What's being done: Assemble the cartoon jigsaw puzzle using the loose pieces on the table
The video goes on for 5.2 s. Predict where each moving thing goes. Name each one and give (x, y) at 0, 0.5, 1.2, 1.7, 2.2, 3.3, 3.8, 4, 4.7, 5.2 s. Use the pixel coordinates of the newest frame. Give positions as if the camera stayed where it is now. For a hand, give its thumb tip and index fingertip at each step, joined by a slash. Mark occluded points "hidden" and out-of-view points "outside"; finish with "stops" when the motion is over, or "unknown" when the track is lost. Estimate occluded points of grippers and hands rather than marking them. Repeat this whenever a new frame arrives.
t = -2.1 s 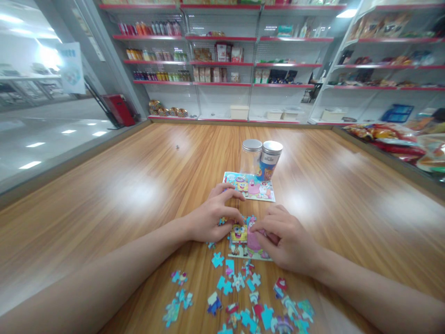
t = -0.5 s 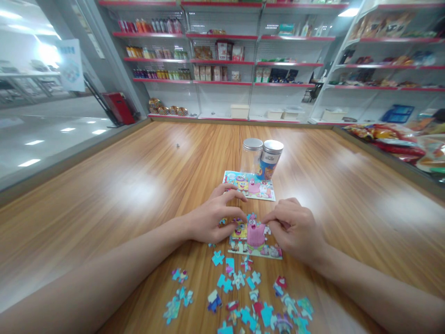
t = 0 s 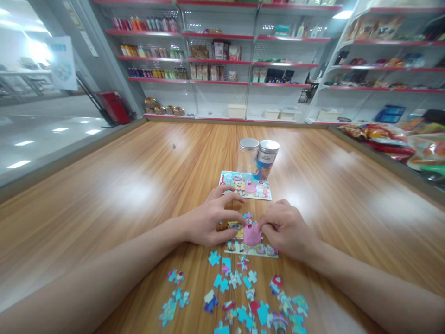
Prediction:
left hand: (235, 232)/(245, 227) (235, 232)/(245, 226) (235, 233)/(247, 226) (237, 238)/(250, 241) (242, 243)/(253, 243) (240, 243)/(256, 244) (239, 243)/(258, 243) (239, 243)/(258, 243) (241, 243)/(259, 242) (240, 243)/(249, 247)
right hand: (267, 222)/(262, 233) (263, 236)/(257, 248) (263, 220)/(257, 220) (259, 224)/(260, 225) (258, 223)/(260, 223) (264, 225)/(261, 224) (267, 226)/(265, 225) (267, 226)/(265, 225) (270, 225)/(267, 232) (259, 254)/(247, 260)

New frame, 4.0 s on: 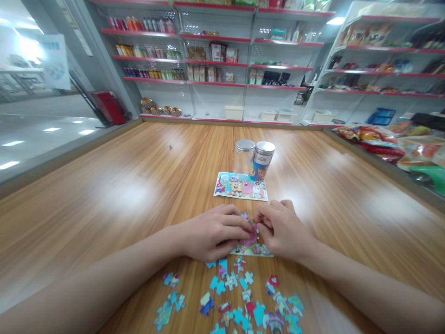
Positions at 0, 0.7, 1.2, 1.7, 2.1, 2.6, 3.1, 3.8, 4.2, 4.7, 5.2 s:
left hand: (235, 244)/(254, 244) (238, 244)/(256, 243) (237, 244)/(245, 247) (220, 195)/(227, 199) (228, 217)/(237, 226) (240, 233)/(245, 225) (235, 212)/(237, 213) (236, 230)/(245, 233) (232, 228)/(243, 235) (229, 229)/(241, 240) (230, 230)/(240, 240)
right hand: (263, 226)/(261, 226) (266, 226)/(263, 232) (255, 255)/(243, 261) (253, 268)/(240, 268) (246, 267)/(245, 265) (251, 224)/(255, 230) (250, 227)/(246, 224) (249, 254)/(250, 261) (248, 260)/(249, 264) (249, 257)/(244, 262) (254, 258)/(246, 266)

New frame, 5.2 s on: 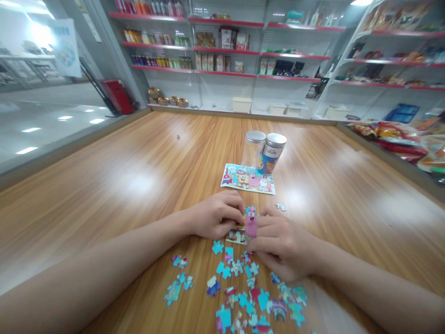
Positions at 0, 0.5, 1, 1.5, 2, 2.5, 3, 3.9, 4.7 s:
left hand: (236, 220)/(246, 230) (234, 216)/(246, 226) (226, 198)/(233, 204) (218, 197)/(225, 199) (187, 267)/(206, 257) (209, 318)/(205, 333) (164, 263)/(153, 277) (171, 290)/(167, 290) (185, 275)/(181, 283)
right hand: (259, 248)/(251, 255) (259, 245)/(250, 251) (275, 222)/(267, 225) (285, 225)/(273, 225) (312, 272)/(301, 271) (300, 300)/(287, 300) (303, 293)/(289, 292) (299, 285)/(286, 284) (297, 284)/(286, 286)

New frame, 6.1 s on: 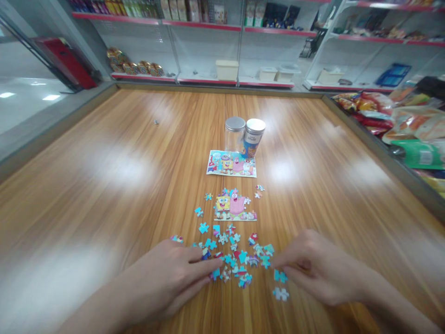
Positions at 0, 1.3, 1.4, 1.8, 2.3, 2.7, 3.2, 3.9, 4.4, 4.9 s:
left hand: (204, 274)/(224, 268) (200, 230)/(210, 225) (198, 201)/(202, 201) (205, 185)/(211, 186) (220, 214)/(234, 210) (222, 216)/(234, 210) (220, 215)/(232, 210) stops

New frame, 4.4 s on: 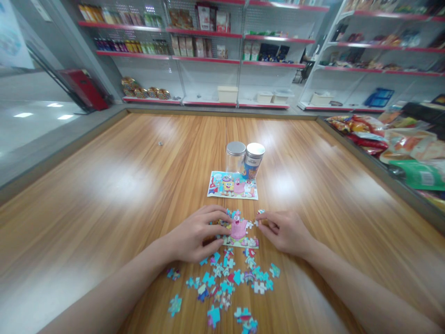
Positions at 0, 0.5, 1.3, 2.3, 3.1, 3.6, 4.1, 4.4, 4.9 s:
left hand: (220, 242)/(233, 237) (220, 241)/(233, 237) (220, 232)/(230, 230) (206, 208)/(203, 225) (212, 216)/(205, 229) (208, 216)/(201, 222) (210, 225)/(207, 227) (211, 221)/(209, 224) (211, 221)/(209, 224)
right hand: (262, 225)/(257, 221) (261, 227)/(259, 225) (262, 227)/(260, 225) (257, 240)/(254, 241) (255, 242)/(249, 240) (256, 242)/(252, 241) stops

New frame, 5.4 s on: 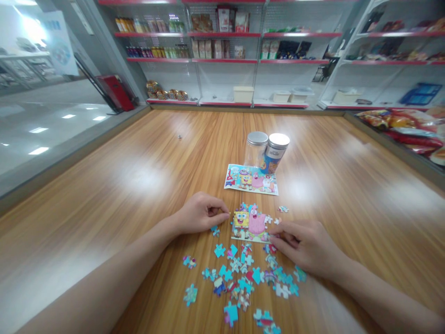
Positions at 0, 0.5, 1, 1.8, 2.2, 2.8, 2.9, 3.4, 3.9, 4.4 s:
right hand: (274, 239)/(274, 239) (275, 237)/(275, 239) (279, 235)/(274, 235) (298, 256)/(315, 268) (295, 271)/(321, 277) (289, 284)/(319, 292) (288, 277)/(317, 289) outside (272, 325)/(272, 330) (266, 326)/(253, 325)

